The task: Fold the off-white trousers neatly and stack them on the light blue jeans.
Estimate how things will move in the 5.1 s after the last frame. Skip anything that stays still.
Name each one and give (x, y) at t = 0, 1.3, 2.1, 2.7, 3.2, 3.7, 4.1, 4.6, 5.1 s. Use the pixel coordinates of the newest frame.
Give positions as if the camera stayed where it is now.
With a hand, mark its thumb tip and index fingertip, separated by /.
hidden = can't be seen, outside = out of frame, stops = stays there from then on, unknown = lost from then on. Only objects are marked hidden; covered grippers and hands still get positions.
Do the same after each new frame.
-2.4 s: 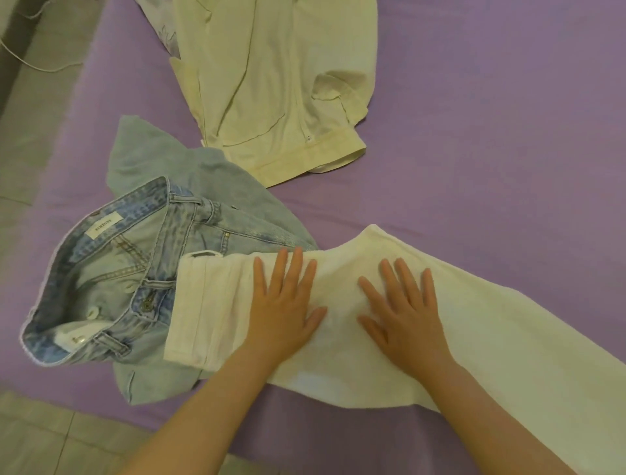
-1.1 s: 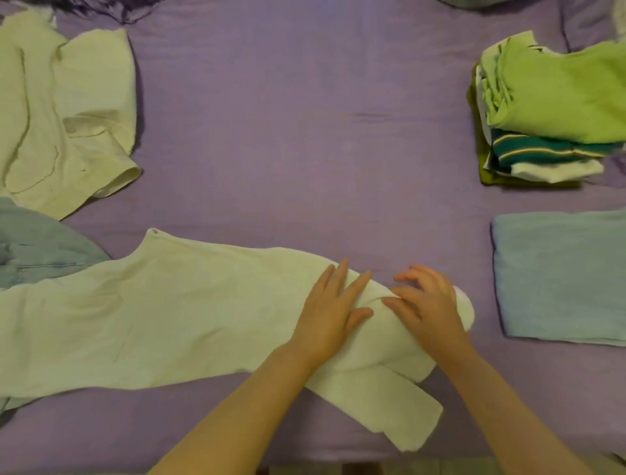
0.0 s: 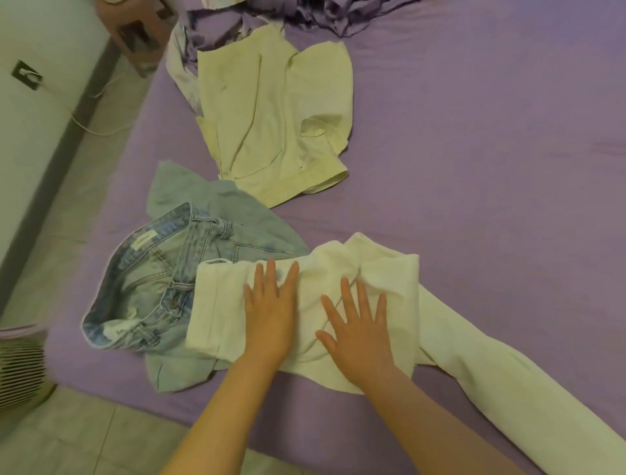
off-white trousers: (396, 318) (391, 324) (398, 305) (403, 314) (422, 328) (413, 327) (413, 327) (452, 327) (433, 325)
left hand: (290, 300)/(291, 261) (485, 265)/(481, 267) (623, 321)/(593, 292) outside/(618, 372) outside outside outside (459, 347)/(449, 337) (312, 306)/(295, 273)
right hand: (322, 331)/(329, 305) (585, 358)/(595, 360) outside outside outside outside outside (499, 348)/(493, 317) (375, 319)/(386, 301)

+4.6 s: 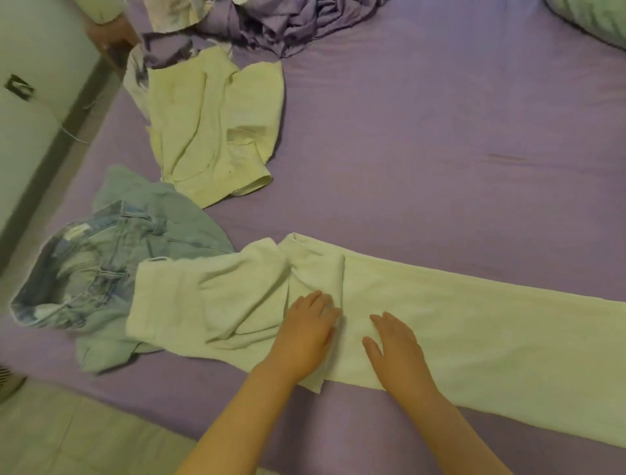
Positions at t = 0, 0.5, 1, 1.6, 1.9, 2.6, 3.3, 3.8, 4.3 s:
off-white trousers: (352, 318) (337, 317) (340, 314) (339, 318) (363, 325) (348, 323) (342, 321) stops
left hand: (330, 329)/(332, 323) (216, 294)/(205, 265) (259, 272)/(257, 251) (539, 322)/(568, 336) outside (530, 316)/(535, 306) (495, 305)/(491, 277) (519, 379)/(521, 320) (375, 319)/(367, 295)
right hand: (366, 331)/(372, 306) (267, 306)/(285, 291) (299, 300)/(314, 279) (621, 332)/(624, 302) outside (604, 343)/(597, 317) (609, 323)/(617, 295) (610, 442)/(586, 375) (430, 369)/(438, 330)

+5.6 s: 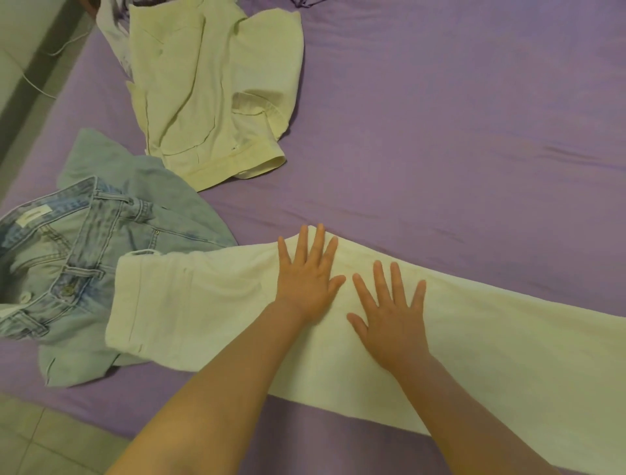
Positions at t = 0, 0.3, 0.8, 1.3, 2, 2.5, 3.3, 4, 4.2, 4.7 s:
off-white trousers: (377, 338) (377, 338) (377, 338) (377, 338) (377, 338) (357, 323) (456, 353) (465, 359) (459, 359) (459, 359)
left hand: (344, 271)/(335, 233) (364, 398)/(353, 342) (439, 419)/(448, 374) (411, 403)/(405, 375) (155, 304)/(128, 265) (149, 302)/(134, 296) (376, 341)/(380, 302) (424, 359)/(416, 307) (413, 354)/(398, 307) (374, 338)/(398, 307)
right hand: (352, 307)/(363, 281) (393, 389)/(409, 362) (575, 448)/(612, 415) (446, 412)/(451, 366) (211, 348)/(217, 300) (217, 332)/(230, 292) (415, 354)/(447, 306) (443, 366)/(459, 329) (444, 358)/(457, 325) (425, 351)/(448, 343)

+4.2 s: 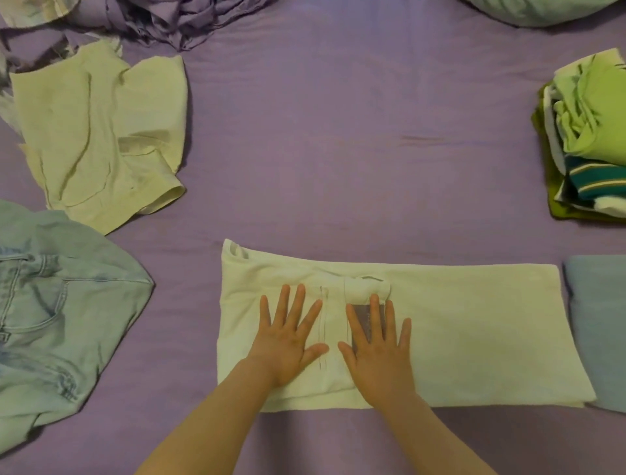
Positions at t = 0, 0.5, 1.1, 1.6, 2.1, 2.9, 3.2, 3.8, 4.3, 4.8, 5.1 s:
off-white trousers: (391, 335) (391, 335) (387, 335) (393, 331) (464, 348) (485, 325) (485, 325) (483, 331) (582, 344) outside outside
left hand: (323, 338)/(309, 300) (281, 331)/(300, 299) (243, 333)/(254, 314) (355, 297)/(346, 282) (563, 270)/(564, 221) (522, 342)/(525, 296) (521, 341)/(523, 296) (449, 317)/(391, 279) (483, 297)/(474, 291) outside outside
right hand: (344, 334)/(356, 302) (321, 331)/(349, 320) (247, 361)/(240, 354) (367, 334)/(363, 331) (556, 346)/(555, 336) (559, 337)/(584, 315) (535, 335)/(575, 310) (546, 345)/(570, 315) outside outside outside

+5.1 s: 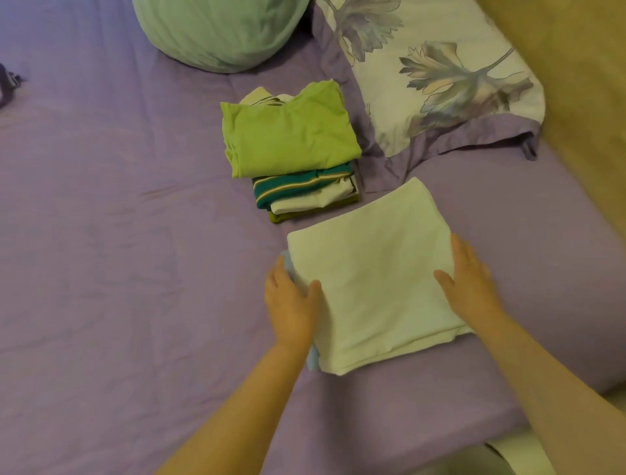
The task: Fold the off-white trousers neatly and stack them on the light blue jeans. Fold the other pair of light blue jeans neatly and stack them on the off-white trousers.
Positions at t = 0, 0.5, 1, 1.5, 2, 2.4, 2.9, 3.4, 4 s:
off-white trousers: (377, 277) (354, 268) stops
light blue jeans with white waistband label: outside outside outside outside outside outside outside (10, 438) outside
left hand: (313, 278)/(294, 257) (355, 287)/(339, 254) (270, 335)/(268, 319) outside outside outside outside outside outside
right hand: (436, 270)/(452, 236) (382, 275)/(389, 243) (323, 320)/(329, 289) outside/(7, 446) outside outside outside outside outside

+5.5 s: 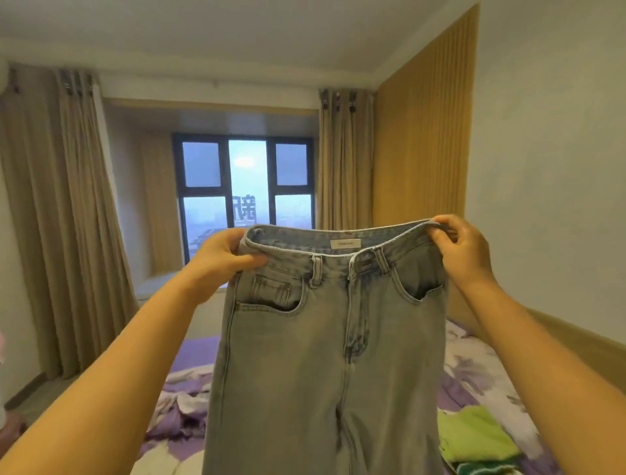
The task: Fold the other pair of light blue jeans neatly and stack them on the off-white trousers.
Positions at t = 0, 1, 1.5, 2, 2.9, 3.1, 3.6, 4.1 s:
light blue jeans with white waistband label: (337, 367) (395, 440) (404, 469) outside (380, 401) (377, 356) (362, 352) (363, 397)
left hand: (265, 258)/(268, 240) (326, 310)/(323, 319) (362, 365)/(358, 379) (390, 372)/(390, 371) (375, 295)/(376, 266) (367, 236)/(367, 211) (327, 228)/(290, 215) (340, 300)/(337, 294)
right hand: (429, 225)/(426, 222) (455, 307)/(457, 303) (429, 361)/(449, 362) (403, 397)/(393, 377) (409, 339)/(409, 296) (416, 286)/(401, 261) (392, 275)/(384, 263) (394, 347)/(386, 329)

